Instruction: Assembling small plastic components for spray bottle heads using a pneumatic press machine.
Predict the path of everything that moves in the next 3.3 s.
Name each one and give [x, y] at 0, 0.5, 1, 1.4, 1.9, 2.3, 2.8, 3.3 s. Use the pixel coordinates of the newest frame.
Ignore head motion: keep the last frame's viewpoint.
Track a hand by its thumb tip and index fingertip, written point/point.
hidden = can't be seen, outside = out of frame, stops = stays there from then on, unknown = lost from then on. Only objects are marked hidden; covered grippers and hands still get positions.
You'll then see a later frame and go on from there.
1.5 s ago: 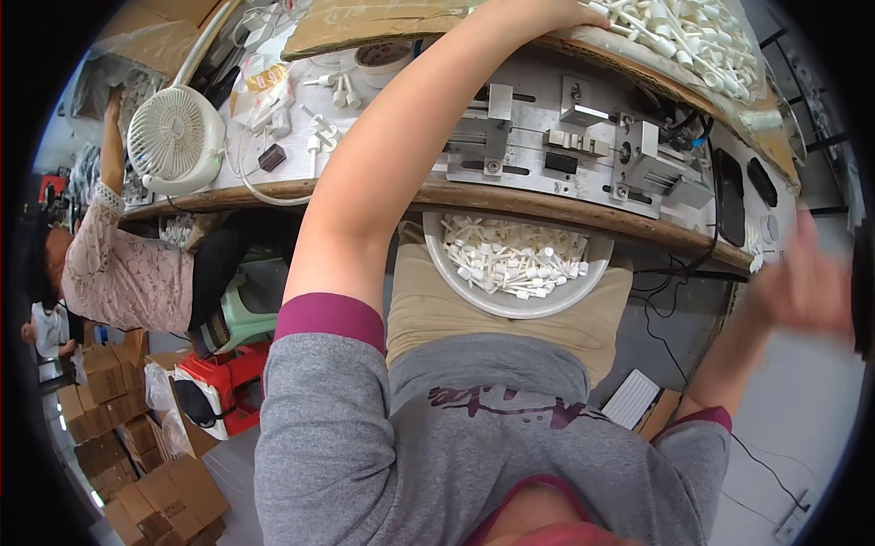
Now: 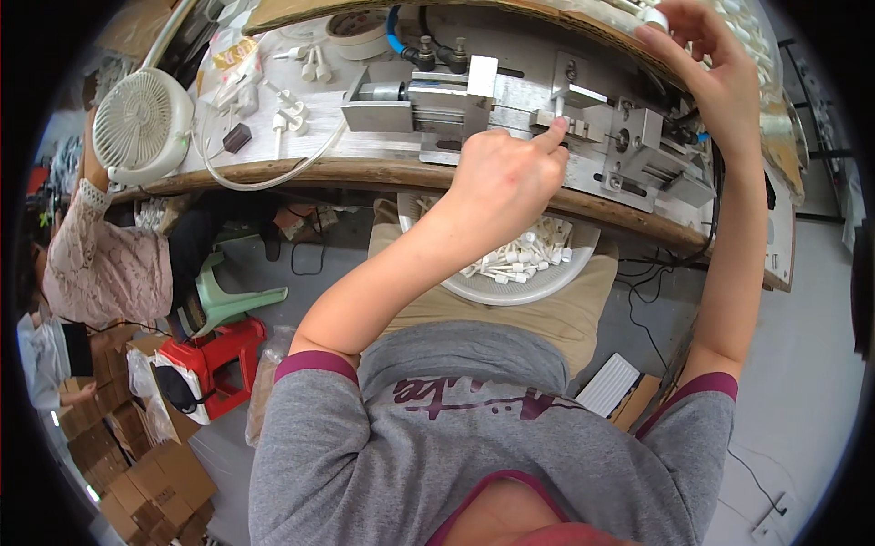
white plastic spray pump part: [654, 18] [652, 70] [627, 125] [591, 170] [550, 146] [548, 142] hidden hidden
white plastic spray pump part: hidden hidden hidden hidden hidden [564, 48] [552, 122] [555, 118]
left hand: [544, 177]/[546, 159] [559, 164]/[550, 151] outside outside outside [554, 80]/[568, 48] [536, 183]/[547, 159] [550, 178]/[557, 143]
right hand: [644, 30]/[658, 12] [645, 92]/[656, 61] [623, 149]/[629, 124] [582, 194]/[594, 168] [547, 182]/[553, 161] [547, 174]/[552, 145] [643, 15]/[645, 10] [657, 70]/[658, 45]

